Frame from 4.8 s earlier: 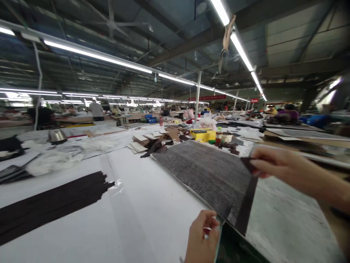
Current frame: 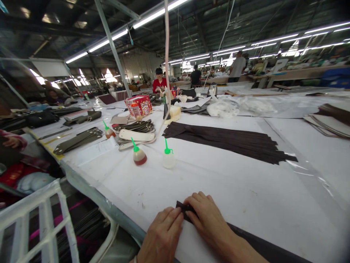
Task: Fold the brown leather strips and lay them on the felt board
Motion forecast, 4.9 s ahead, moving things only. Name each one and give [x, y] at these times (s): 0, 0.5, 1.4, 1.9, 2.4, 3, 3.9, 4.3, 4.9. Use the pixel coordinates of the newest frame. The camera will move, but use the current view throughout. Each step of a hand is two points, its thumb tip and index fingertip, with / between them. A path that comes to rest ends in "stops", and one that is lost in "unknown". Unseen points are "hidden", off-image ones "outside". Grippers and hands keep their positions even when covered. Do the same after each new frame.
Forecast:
dark brown leather strip: [249, 240] [247, 238] [246, 237] [243, 234] [258, 241] [289, 256] [291, 253] outside outside
left hand: [178, 227]/[187, 215] [178, 225]/[183, 214] [178, 225]/[182, 212] [172, 225]/[178, 210] [171, 218]/[180, 214] [178, 215]/[192, 203] [185, 222]/[199, 210] [187, 217]/[200, 211] [206, 240]/[220, 232]
right hand: [191, 210]/[184, 209] [192, 209]/[182, 207] [192, 216]/[182, 210] [193, 217]/[177, 204] [199, 213]/[191, 213] [206, 218]/[198, 219] [221, 229]/[215, 228] [238, 235]/[230, 236] [229, 226]/[229, 233]

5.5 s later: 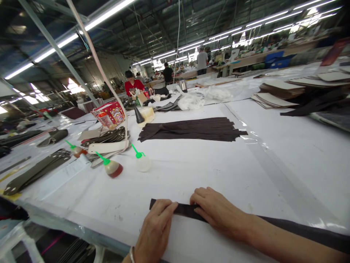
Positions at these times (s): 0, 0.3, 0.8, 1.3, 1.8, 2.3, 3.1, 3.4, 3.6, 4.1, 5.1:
dark brown leather strip: [260, 221] [269, 223] [276, 219] [274, 209] [277, 213] [283, 216] [281, 217] [281, 216] [282, 217] [270, 222] [267, 226]
left hand: [169, 214]/[181, 204] [169, 216]/[183, 204] [170, 215]/[187, 204] [176, 214]/[191, 208] [184, 208]/[201, 205] [200, 213]/[214, 204] [189, 217]/[214, 205] [190, 216]/[220, 208] [203, 211]/[224, 205] [219, 228]/[235, 212] [217, 222]/[252, 216]
right hand: [198, 208]/[195, 212] [204, 206]/[202, 213] [212, 210]/[211, 212] [228, 210]/[228, 216] [242, 210]/[243, 219] [237, 211]/[233, 211] [241, 217]/[241, 222] [243, 218]/[241, 222] [244, 220]/[240, 222] [255, 220]/[257, 226] [304, 234]/[297, 237]

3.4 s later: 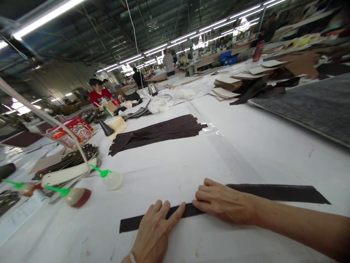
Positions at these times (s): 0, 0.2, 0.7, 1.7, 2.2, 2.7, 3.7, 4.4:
dark brown leather strip: [227, 193] [227, 193] [221, 201] [219, 205] [222, 206] [228, 204] [245, 204] [230, 208]
left hand: [159, 220]/[185, 202] [169, 211]/[186, 199] [185, 222]/[197, 202] [183, 216]/[209, 201] [199, 211]/[215, 203] [206, 208]/[223, 210] [225, 208]/[250, 199] [259, 206]/[275, 197]
right hand: [201, 205]/[201, 209] [202, 206]/[200, 209] [209, 204]/[212, 208] [241, 202]/[238, 206] [257, 201]/[253, 204] [278, 197]/[280, 204] [305, 195]/[302, 200] [311, 196]/[310, 200]

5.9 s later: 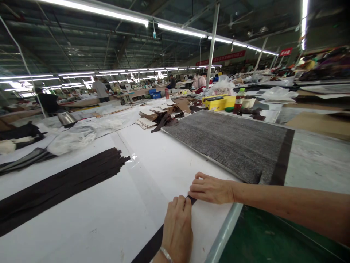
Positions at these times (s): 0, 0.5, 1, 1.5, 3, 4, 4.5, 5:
dark brown leather strip: [157, 239] [159, 237] [160, 237] [152, 247] outside hidden hidden hidden
left hand: [178, 213]/[190, 202] [180, 214]/[191, 200] [186, 214]/[193, 195] [185, 225]/[190, 201] unknown
right hand: [196, 196]/[190, 195] [199, 192]/[194, 192] [204, 184]/[192, 182] [204, 197]/[186, 196] [164, 256]/outside outside outside outside

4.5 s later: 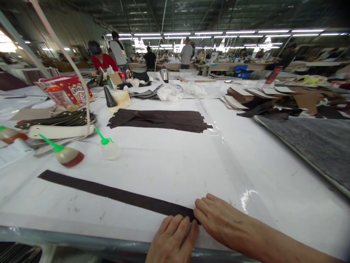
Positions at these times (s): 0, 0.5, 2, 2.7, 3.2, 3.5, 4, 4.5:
dark brown leather strip: [120, 195] [122, 196] [131, 197] [124, 192] [124, 193] [125, 193] [129, 193] [129, 193]
left hand: [190, 235]/[198, 223] [189, 234]/[197, 223] [177, 228]/[183, 219] [167, 213]/[184, 202] [167, 213]/[189, 203] [171, 212]/[190, 203] [184, 216]/[195, 204] [185, 216]/[200, 206]
right hand: [205, 216]/[204, 224] [203, 201]/[202, 209] [196, 207]/[191, 213] [205, 208]/[200, 212] [205, 214]/[203, 215] [208, 216]/[206, 217] [222, 216]/[210, 213] [219, 217]/[201, 203]

